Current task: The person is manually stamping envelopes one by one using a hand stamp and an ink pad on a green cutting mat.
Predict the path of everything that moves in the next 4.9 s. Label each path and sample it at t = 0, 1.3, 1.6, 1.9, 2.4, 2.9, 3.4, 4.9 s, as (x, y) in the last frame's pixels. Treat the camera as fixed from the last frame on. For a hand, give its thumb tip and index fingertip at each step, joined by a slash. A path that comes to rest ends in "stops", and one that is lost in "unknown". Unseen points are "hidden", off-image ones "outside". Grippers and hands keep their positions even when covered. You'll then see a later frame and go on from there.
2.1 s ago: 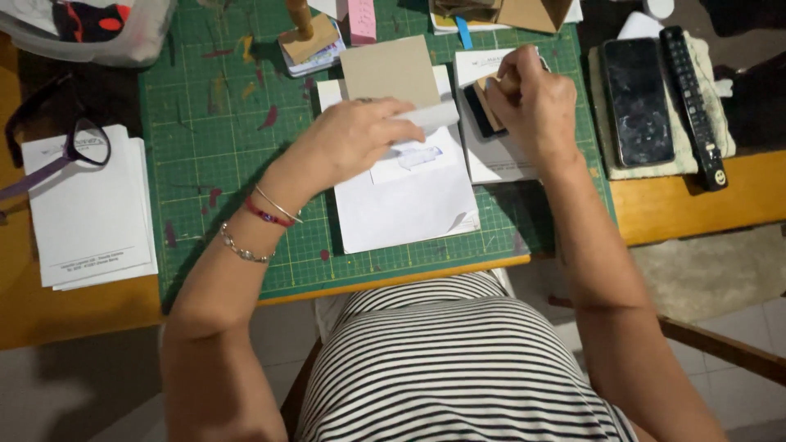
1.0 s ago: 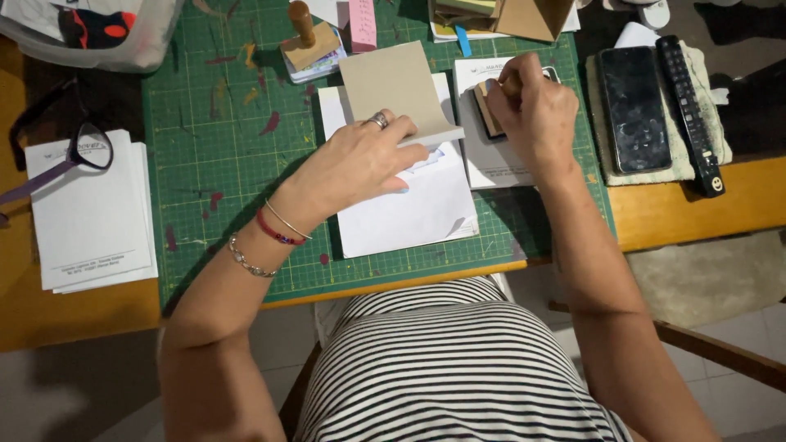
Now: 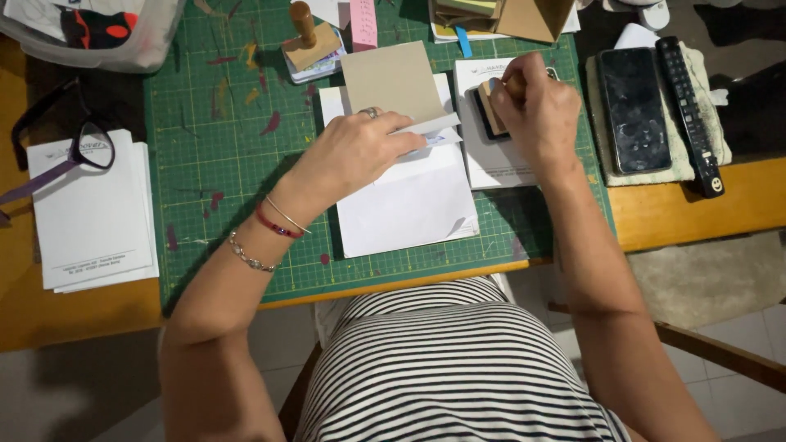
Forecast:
wooden hand stamp: (500, 102) (498, 85) (498, 85) (498, 85) (501, 99) (496, 107) (451, 131) (471, 118)
left hand: (396, 143)/(417, 140) (406, 145)/(393, 134) (416, 154)/(398, 140) (408, 153)/(405, 142) (397, 138)/(413, 131) (395, 124)/(418, 95) (386, 112)/(412, 79) (387, 116)/(410, 80)
right hand: (501, 83)/(518, 75) (444, 124)/(451, 116) (448, 121)/(451, 119) (452, 118)/(453, 118) (487, 91)/(511, 72) (499, 87)/(513, 83) (458, 138)/(470, 112) (471, 123)/(483, 105)

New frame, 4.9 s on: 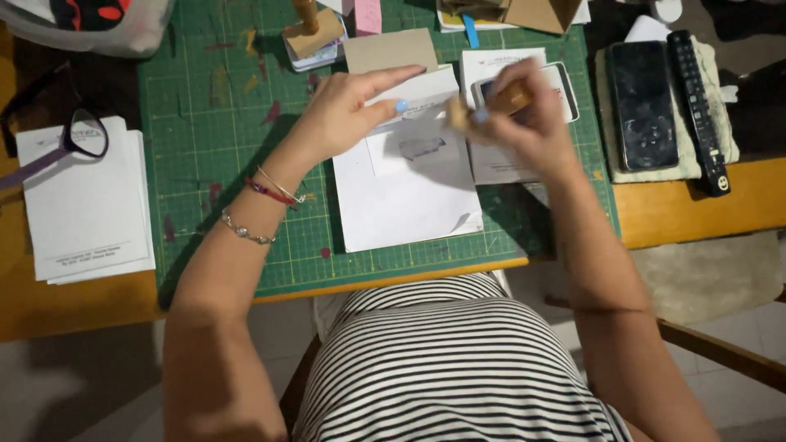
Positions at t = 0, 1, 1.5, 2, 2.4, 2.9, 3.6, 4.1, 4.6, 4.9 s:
wooden hand stamp: (481, 110) (509, 97) (512, 94) stops
left hand: (393, 107)/(418, 70) (396, 116)/(433, 84) (403, 136)/(429, 141) (439, 153)/(430, 154) (441, 152)/(440, 148) (434, 158)/(445, 145) (434, 155)/(436, 149) (431, 161)/(440, 148) (426, 150)/(421, 155) (428, 132)/(411, 145)
right hand: (480, 116)/(494, 98) (507, 83)/(522, 72) (505, 84)/(523, 72) (507, 90)/(518, 69) (504, 90)/(518, 69) (506, 90)/(522, 69) (503, 81)/(525, 70) (502, 88)/(520, 71) (503, 87)/(522, 70) (498, 83)/(521, 62)

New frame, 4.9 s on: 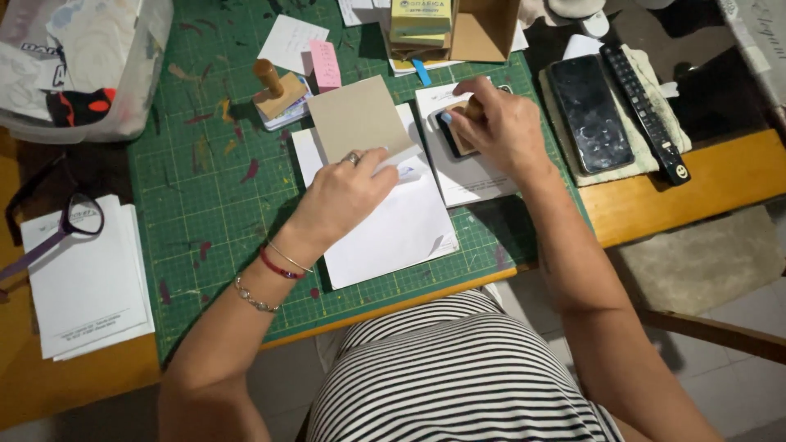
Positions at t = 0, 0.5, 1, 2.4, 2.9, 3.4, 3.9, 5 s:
wooden hand stamp: (467, 123) (459, 122) hidden (401, 168) (371, 183) (381, 187) (464, 119) (457, 124)
left hand: (389, 168)/(375, 181) (390, 175)/(381, 168) (385, 171)/(387, 168) (369, 143)/(376, 137) (371, 136)/(373, 142) (367, 143)/(373, 133) (363, 155)/(387, 153) (369, 191)/(393, 169)
right hand: (448, 114)/(464, 93) (423, 158)/(428, 146) (420, 152)/(418, 150) (417, 173)/(411, 152) (381, 178)/(383, 167) (389, 179)/(399, 166) (462, 87)/(481, 96) (454, 102)/(470, 92)

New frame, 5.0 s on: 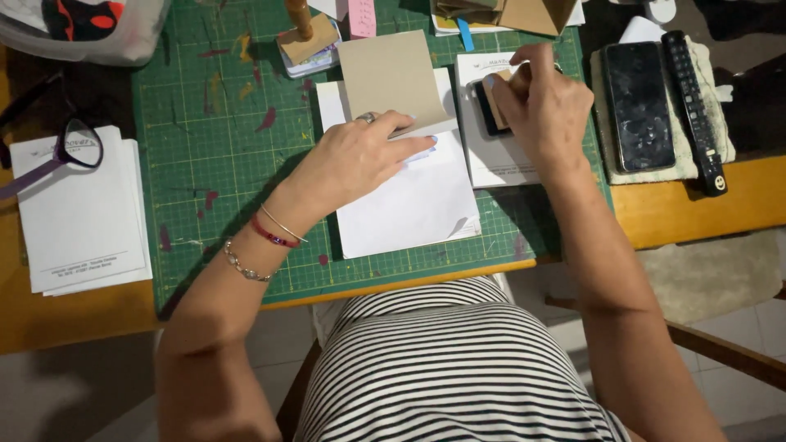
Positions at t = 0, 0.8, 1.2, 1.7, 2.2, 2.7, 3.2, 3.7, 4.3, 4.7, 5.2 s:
left hand: (395, 159)/(425, 138) (390, 154)/(428, 139) (387, 147)/(426, 135) (390, 142)/(424, 132) (404, 154)/(424, 133) (394, 147)/(438, 119) (392, 147)/(443, 121) (403, 151)/(447, 118) (400, 142)/(444, 120) stops
right hand: (500, 72)/(522, 63) (498, 75)/(519, 71) (499, 74)/(519, 71) (483, 112)/(513, 69) (438, 125)/(455, 125) (393, 198)/(377, 192) (388, 196)/(370, 185) (391, 201)/(368, 192) (391, 199)/(373, 189) (387, 201)/(371, 193) (389, 203)/(367, 192)

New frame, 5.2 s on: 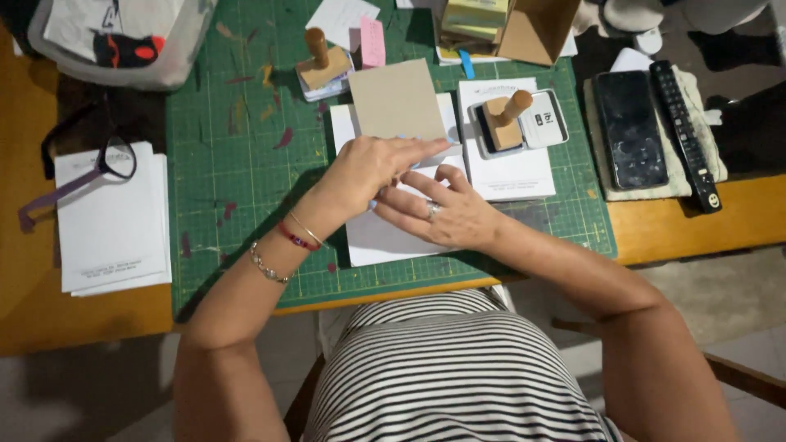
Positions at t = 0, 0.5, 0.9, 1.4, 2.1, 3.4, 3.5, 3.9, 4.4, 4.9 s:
wooden hand stamp: (505, 119) (505, 119) (505, 119) (505, 119) (499, 126) (404, 168) (402, 171) (503, 125) (499, 120) (498, 123)
left hand: (403, 164)/(447, 143) (406, 163)/(447, 144) (408, 161)/(448, 147) (405, 160)/(441, 140) (405, 152)/(419, 134) (401, 132)/(412, 116) (401, 134)/(412, 117) (403, 148)/(419, 123) (395, 147)/(423, 146) (404, 180)/(424, 170)
right hand: (395, 217)/(374, 208) (391, 221)/(378, 213) (389, 219)/(379, 210) (501, 105)/(534, 71) (497, 106)/(513, 104) (417, 170)/(416, 156) (417, 166)/(417, 157) (505, 115)/(517, 107) (492, 91)/(518, 103) (484, 98)/(505, 78)

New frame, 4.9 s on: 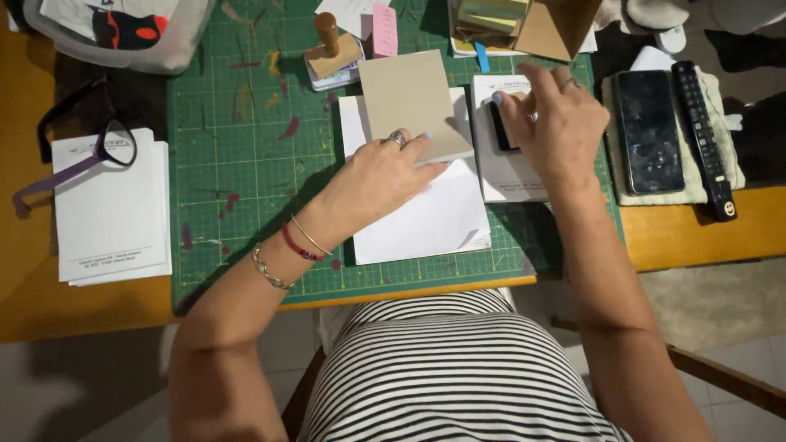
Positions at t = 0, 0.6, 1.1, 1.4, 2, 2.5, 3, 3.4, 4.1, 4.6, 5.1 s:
wooden hand stamp: (516, 117) (518, 116) (519, 116) (519, 117) (520, 118) (521, 115) (514, 117) (522, 100) (418, 160) (417, 162) (538, 100)
left hand: (413, 172)/(434, 163) (417, 172)/(439, 161) (416, 188)/(440, 158) (411, 179)/(439, 157) (400, 163)/(442, 155) (390, 142)/(448, 145) (407, 139)/(428, 117) (402, 123)/(418, 102) (407, 115)/(426, 95) (410, 121)/(423, 99) (403, 127)/(424, 104)
right hand: (501, 89)/(524, 68) (511, 83)/(530, 90) (512, 83)/(530, 87) (514, 84)/(530, 88) (514, 87)/(530, 88) (515, 85)/(534, 91) (507, 91)/(531, 91) (520, 86)/(543, 83) (419, 148)/(432, 143) (420, 149)/(433, 146) (531, 79)/(557, 77)

